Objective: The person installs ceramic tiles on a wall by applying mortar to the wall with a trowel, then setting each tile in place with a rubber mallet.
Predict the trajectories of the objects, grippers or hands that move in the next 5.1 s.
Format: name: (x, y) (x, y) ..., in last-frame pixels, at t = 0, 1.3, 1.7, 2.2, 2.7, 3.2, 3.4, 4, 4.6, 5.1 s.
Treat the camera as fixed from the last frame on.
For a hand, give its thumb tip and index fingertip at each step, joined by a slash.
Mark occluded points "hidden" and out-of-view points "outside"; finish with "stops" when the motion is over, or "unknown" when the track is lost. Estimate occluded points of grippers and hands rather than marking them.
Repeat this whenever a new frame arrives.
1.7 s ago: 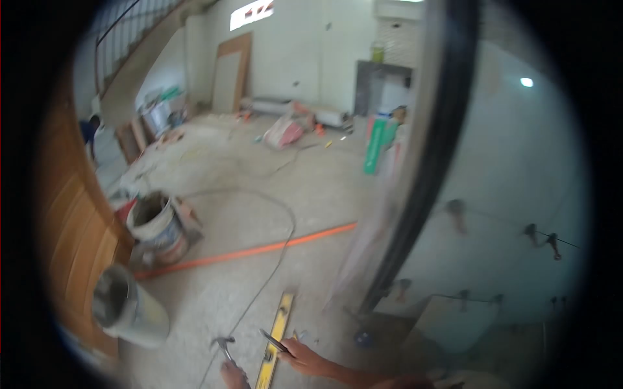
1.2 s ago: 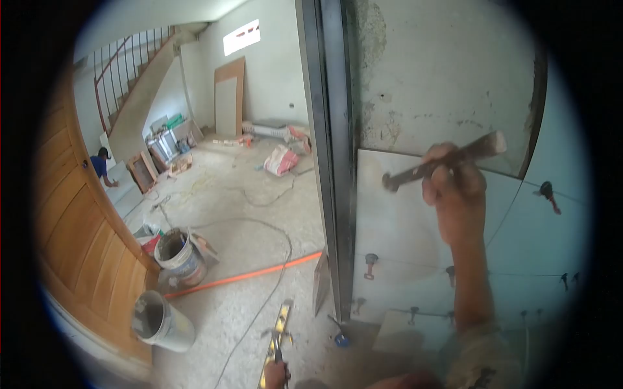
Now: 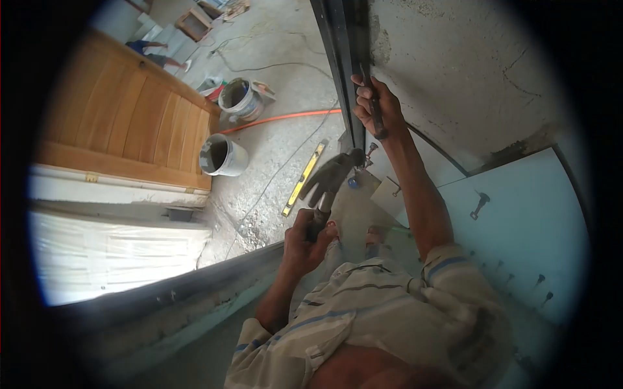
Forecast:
claw hammer: (322, 209) (332, 240) (322, 188) (325, 186) (324, 206) (344, 207) (337, 205) (334, 222) (326, 188) (337, 230)
left hand: (330, 228)/(320, 223) (331, 236)/(315, 221) (326, 195)/(306, 180) (326, 198)/(308, 183) (325, 218)/(305, 206) (342, 214)/(324, 201) (340, 210)/(323, 195) (334, 218)/(315, 202) (329, 200)/(304, 188) (335, 231)/(315, 220)
right hand: (373, 77)/(353, 78) (371, 69)/(361, 82) (371, 70)/(362, 82) (377, 66)/(365, 80) (373, 73)/(369, 79) (373, 67)/(370, 76) (372, 68)/(368, 77) (370, 66)/(367, 75) (369, 66)/(366, 74) (367, 66)/(363, 70)

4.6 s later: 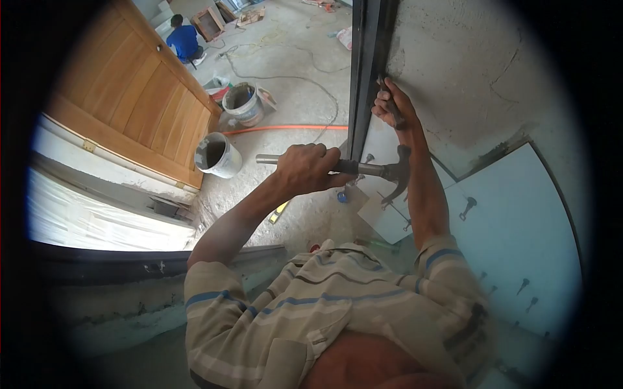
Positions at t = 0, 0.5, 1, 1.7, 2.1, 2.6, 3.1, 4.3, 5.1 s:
claw hammer: (345, 166) (355, 198) (354, 193) (337, 150) (337, 149) (332, 169) (338, 174) (342, 173) (347, 161)
left hand: (345, 177)/(325, 164) (353, 200)/(338, 186) (354, 187)/(337, 172) (339, 162)/(320, 151) (340, 163)/(321, 153) (338, 168)/(322, 154) (339, 184)/(323, 163) (341, 185)/(326, 166) (352, 173)/(332, 156)

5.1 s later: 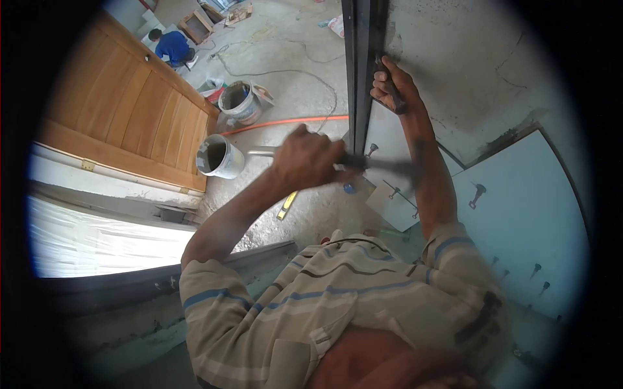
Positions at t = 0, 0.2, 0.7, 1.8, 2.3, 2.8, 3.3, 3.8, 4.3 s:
claw hammer: (349, 160) (346, 169) (350, 182) (330, 169) (328, 164) (316, 126) (313, 159) (315, 172) (322, 147)
steel chisel: (390, 86) (389, 86) (387, 84) (385, 85) (384, 84) (383, 80) (385, 99) (383, 102) (382, 96)
left hand: (355, 173)/(332, 157) (354, 176)/(335, 155) (356, 184)/(332, 170) (338, 173)/(312, 156) (330, 173)/(312, 154) (317, 138)/(296, 127) (318, 171)/(296, 156) (321, 186)/(297, 173) (328, 161)/(310, 152)
right hand: (385, 56)/(381, 64) (382, 56)/(379, 61) (384, 56)/(381, 65) (383, 57)/(379, 67) (382, 57)/(377, 65) (383, 56)/(378, 63) (385, 77)/(379, 84) (381, 76)/(377, 81) (380, 70)/(379, 78)

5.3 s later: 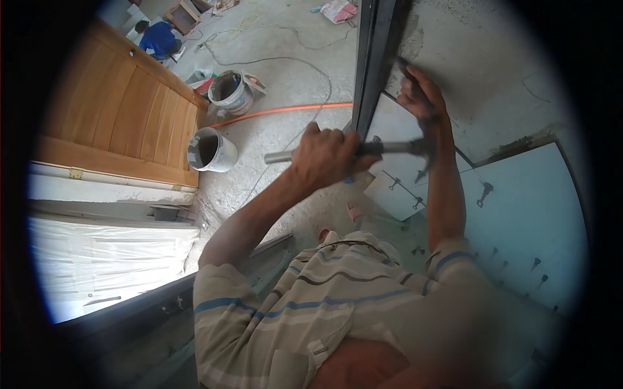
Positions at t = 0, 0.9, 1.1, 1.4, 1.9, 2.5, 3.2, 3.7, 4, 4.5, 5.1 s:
claw hammer: (362, 149) (357, 140) (367, 182) (347, 166) (365, 215) (350, 209) (347, 165) (351, 178) (347, 162) (349, 172) (360, 140)
steel chisel: (416, 88) (417, 84) (414, 85) (417, 83) (410, 82) (407, 81) (408, 77) (404, 74) (405, 72) (413, 74) (416, 75)
left hand: (370, 166)/(345, 157) (366, 159)/(341, 147) (370, 180)/(350, 165) (351, 177)/(322, 163) (373, 229)/(342, 194) (352, 206)/(333, 184) (351, 167)/(331, 155) (355, 181)/(324, 169) (354, 171)/(328, 154) (354, 183)/(324, 166) (372, 155)/(342, 140)
right hand: (408, 65)/(404, 70) (411, 62)/(402, 63) (406, 60)/(400, 63) (411, 54)/(401, 57) (405, 51)/(396, 55) (402, 50)/(394, 56) (401, 46)/(394, 52) (399, 44)/(395, 52) (400, 45)/(397, 53) (406, 44)/(402, 51) (405, 45)/(404, 51)

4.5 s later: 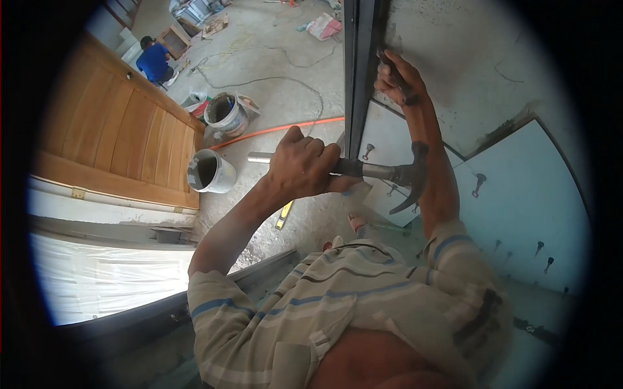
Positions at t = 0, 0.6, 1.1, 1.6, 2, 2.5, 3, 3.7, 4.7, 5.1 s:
claw hammer: (347, 167) (353, 138) (369, 184) (356, 144) (364, 177) (364, 147) (375, 200) (350, 178) (346, 174) (349, 188)
steel chisel: (396, 77) (399, 78) (397, 78) (397, 76) (399, 78) (398, 75) (395, 75) (391, 73) (387, 83) (386, 101)
left hand: (352, 178)/(323, 163) (366, 150)/(337, 139) (367, 182)/(343, 176) (366, 152)/(337, 138) (373, 190)/(336, 175) (372, 173)/(339, 156) (380, 206)/(351, 183) (354, 171)/(330, 152) (353, 186)/(323, 170) (357, 201)/(324, 181)
right hand: (387, 51)/(384, 57) (386, 51)/(386, 57) (386, 49)/(384, 54) (386, 49)/(386, 55) (390, 50)/(390, 57) (386, 47)/(388, 54) (386, 47)/(385, 53) (383, 48)/(381, 56) (383, 55)/(380, 63) (383, 75)/(377, 79)

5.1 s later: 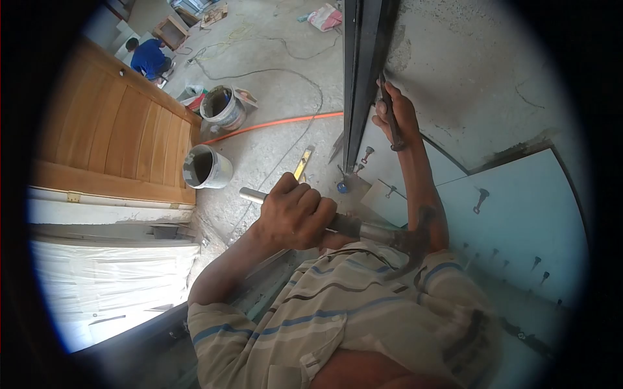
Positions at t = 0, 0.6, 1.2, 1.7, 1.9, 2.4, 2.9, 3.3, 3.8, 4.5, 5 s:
claw hammer: (343, 224) (337, 176) (347, 209) (337, 199) (337, 202) (357, 216) (356, 204) (345, 196) (337, 210) (317, 167) (324, 199)
steel chisel: (389, 113) (390, 101) (395, 97) (392, 118) (391, 111) (392, 114) (395, 109) (400, 83) (392, 74) (393, 76) (398, 80)
left hand: (350, 237)/(315, 216) (345, 190)/(317, 177) (353, 221)/(320, 205) (343, 213)/(316, 199) (344, 216)/(315, 202) (368, 231)/(333, 212) (360, 209)/(333, 191) (351, 210)/(318, 197) (347, 224)/(310, 205) (327, 188)/(292, 169) (336, 213)/(304, 199)
right hand: (387, 83)/(380, 88) (388, 70)/(383, 77) (390, 68)/(386, 75) (390, 93)/(382, 99) (387, 81)/(377, 84) (386, 84)/(383, 92) (390, 79)/(384, 85) (395, 45)/(391, 59) (392, 39)/(385, 49) (394, 41)/(386, 52) (400, 43)/(393, 54)

